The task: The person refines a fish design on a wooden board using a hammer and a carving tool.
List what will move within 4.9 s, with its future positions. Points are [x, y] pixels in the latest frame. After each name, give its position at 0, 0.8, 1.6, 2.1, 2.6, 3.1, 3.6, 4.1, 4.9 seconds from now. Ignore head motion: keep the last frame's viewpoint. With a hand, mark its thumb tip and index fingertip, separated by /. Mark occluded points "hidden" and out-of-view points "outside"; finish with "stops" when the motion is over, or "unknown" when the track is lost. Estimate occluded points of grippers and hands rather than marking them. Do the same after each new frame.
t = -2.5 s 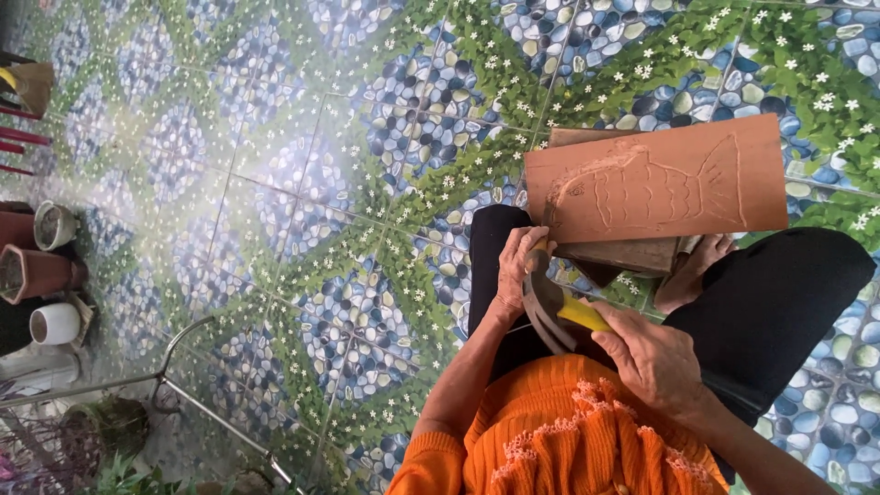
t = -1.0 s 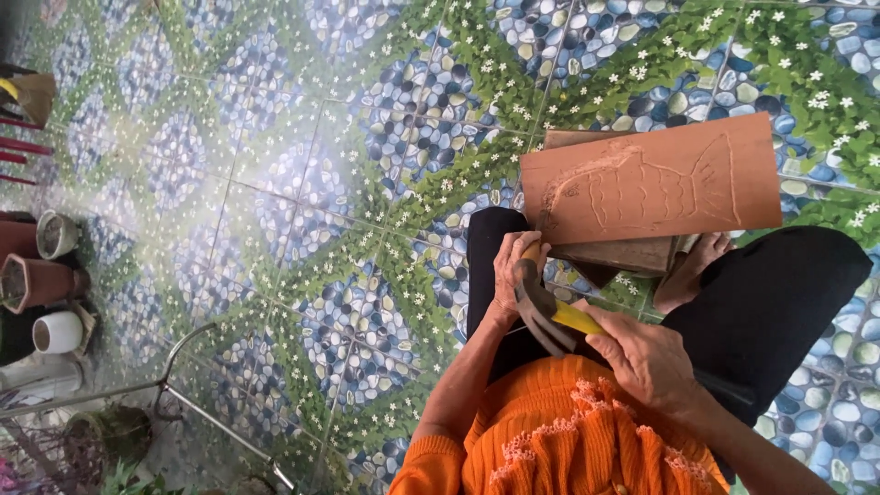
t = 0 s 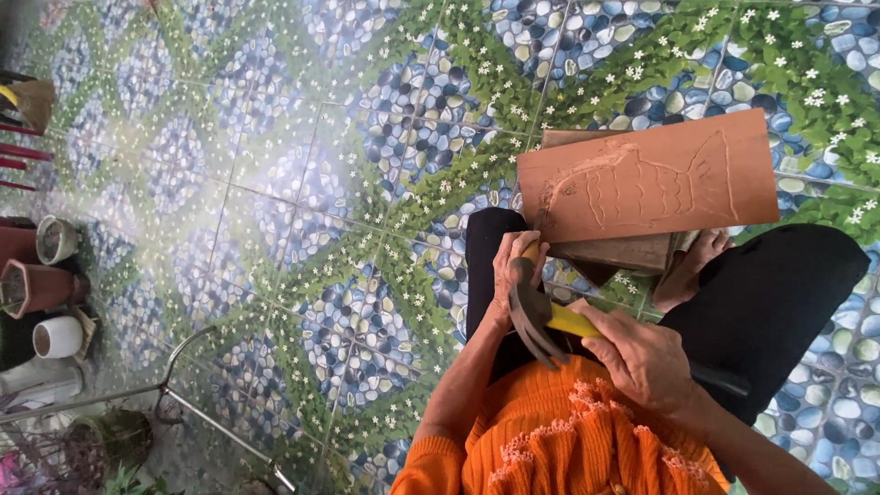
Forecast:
wooden-handled carving chisel: [531, 249] [530, 250] [531, 246] [531, 242] [530, 244] [534, 244] [535, 245] [537, 241] [546, 237]
left hand: [545, 246]/[537, 232] [544, 247]/[536, 234] [549, 241]/[540, 231] [544, 236]/[535, 225] [544, 242]/[535, 227] [553, 241]/[542, 229] [554, 241]/[543, 226] [558, 243]/[544, 225] [559, 245]/[552, 220]

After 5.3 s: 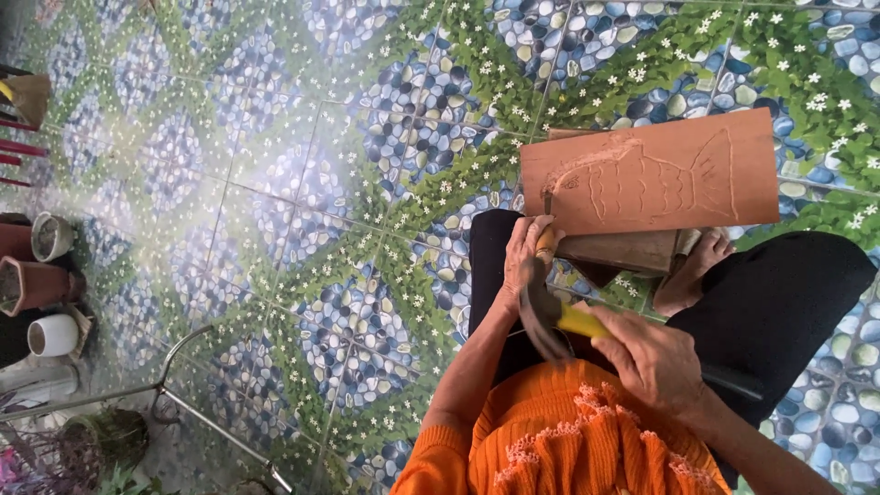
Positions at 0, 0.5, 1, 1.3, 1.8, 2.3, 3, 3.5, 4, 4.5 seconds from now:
claw hammer with yellow and black handle: [584, 323] [586, 314] [592, 311] [591, 310] [587, 303] [589, 305] [587, 305] [666, 224] [669, 148] [674, 121]
wooden-handled carving chisel: [547, 234] [551, 234] [553, 233] [555, 229] [550, 226] [548, 224] [550, 222] [541, 181] [572, 138] [581, 134]
left hand: [561, 236]/[552, 217] [563, 240]/[556, 218] [572, 234]/[558, 216] [574, 233]/[560, 210] [570, 231]/[556, 209] [560, 229]/[554, 206] [561, 224]/[555, 201] [562, 181]/[551, 174] [588, 143]/[578, 122] [594, 141]/[579, 125]
right hand: [600, 335]/[592, 305] [598, 334]/[595, 301] [605, 327]/[599, 298] [604, 328]/[598, 300] [600, 323]/[596, 291] [601, 323]/[596, 291] [603, 319]/[595, 288] [680, 248]/[661, 241] [671, 174]/[655, 174] [672, 146]/[660, 130]

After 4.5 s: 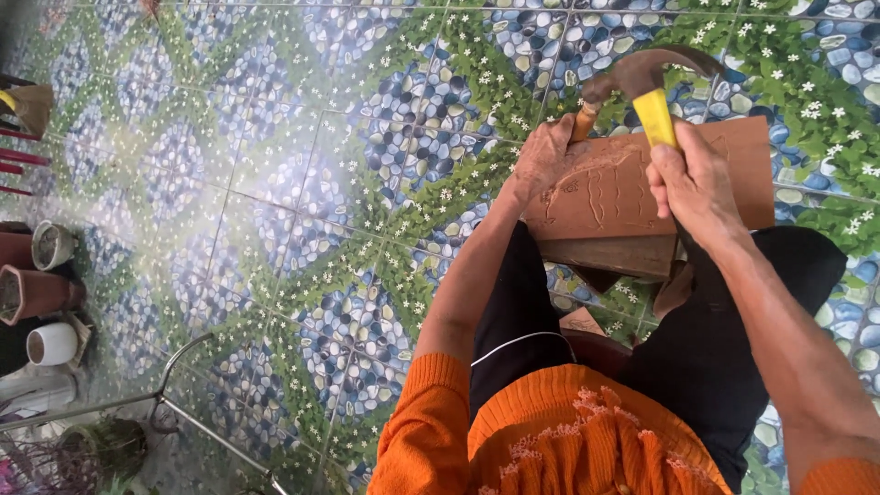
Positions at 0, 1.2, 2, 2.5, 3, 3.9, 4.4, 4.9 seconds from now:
claw hammer with yellow and black handle: [659, 127] [684, 77] [668, 97] [668, 86] [678, 82] [669, 74] [660, 88] [676, 50]
right hand: [658, 150]/[646, 135] [681, 86]/[668, 65] [672, 103]/[653, 79] [666, 105]/[663, 64] [681, 97]/[681, 52] [677, 100]/[677, 39] [670, 110]/[664, 59] [684, 74]/[681, 15]

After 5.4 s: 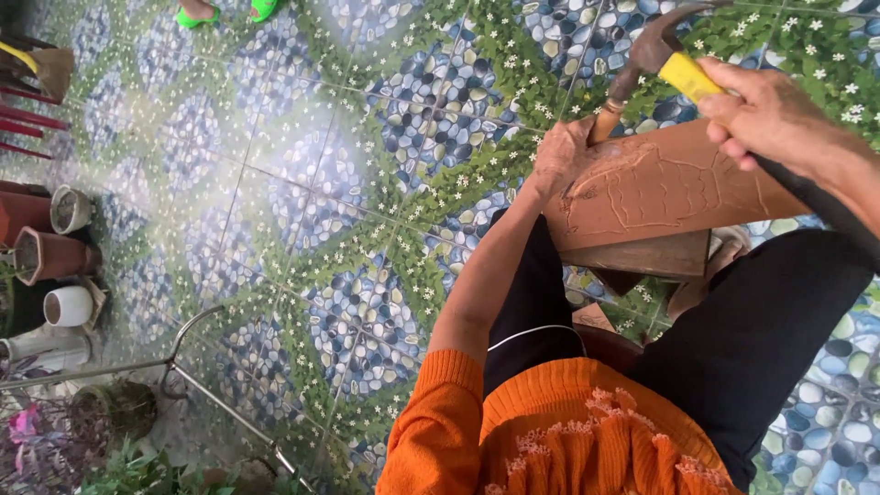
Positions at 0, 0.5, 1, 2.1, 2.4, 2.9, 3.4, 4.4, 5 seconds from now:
claw hammer with yellow and black handle: [694, 83] [705, 76] [689, 73] [693, 54] [696, 51] [708, 72] [690, 57] [821, 144] [822, 219]
wooden-handled carving chisel: [594, 143] [586, 144] [587, 142] [594, 144] [594, 146] [596, 147] [591, 147] [541, 162] [555, 158]
reddish-brown board with carved fish: [668, 179] [668, 179] [668, 179] [668, 179] [668, 179] [668, 179] [668, 179] [668, 179] [680, 213]
left hand: [613, 151]/[592, 135] [603, 151]/[590, 133] [605, 144]/[585, 140] [597, 154]/[595, 139] [602, 154]/[596, 138] [602, 153]/[598, 140] [602, 155]/[594, 137] [554, 142]/[549, 153] [573, 144]/[567, 152]
right hand: [703, 103]/[696, 55] [712, 102]/[708, 46] [700, 101]/[692, 44] [706, 78]/[699, 23] [708, 76]/[705, 19] [728, 78]/[712, 37] [706, 75]/[697, 25] [801, 144]/[815, 142] [806, 216]/[810, 231]

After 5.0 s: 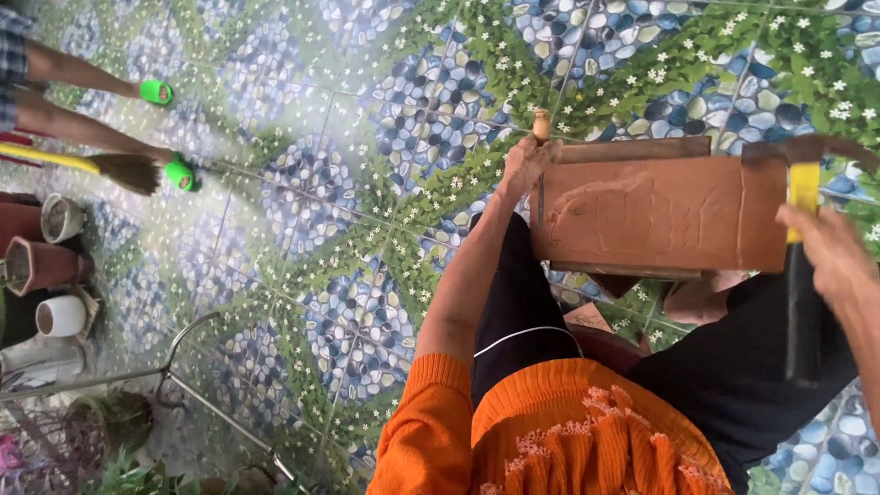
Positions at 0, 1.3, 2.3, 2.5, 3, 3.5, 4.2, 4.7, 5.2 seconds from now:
claw hammer with yellow and black handle: [803, 213] [708, 145] [698, 89] [691, 106] [693, 83] [698, 84] [733, 83] [732, 122] [734, 128]
wooden-handled carving chisel: [540, 161] [567, 165] [583, 164] [583, 163] [584, 164] [589, 161] [604, 160] [609, 155] [614, 160]
reddish-brown board with carved fish: [663, 213] [655, 238] stops
left hand: [557, 146]/[552, 155] [583, 169]/[579, 156] [593, 166]/[586, 153] [593, 163]/[585, 150] [596, 163]/[587, 145] [599, 163]/[591, 147] [609, 162]/[603, 150] [615, 167]/[607, 153] [618, 170]/[611, 151]
right hand: [788, 211]/[792, 225] [702, 173]/[707, 191] [702, 112]/[707, 122] [704, 131]/[708, 139] [702, 115]/[708, 121] [710, 114]/[715, 122] [728, 109]/[730, 122] [731, 140]/[730, 153] [729, 150]/[734, 160]

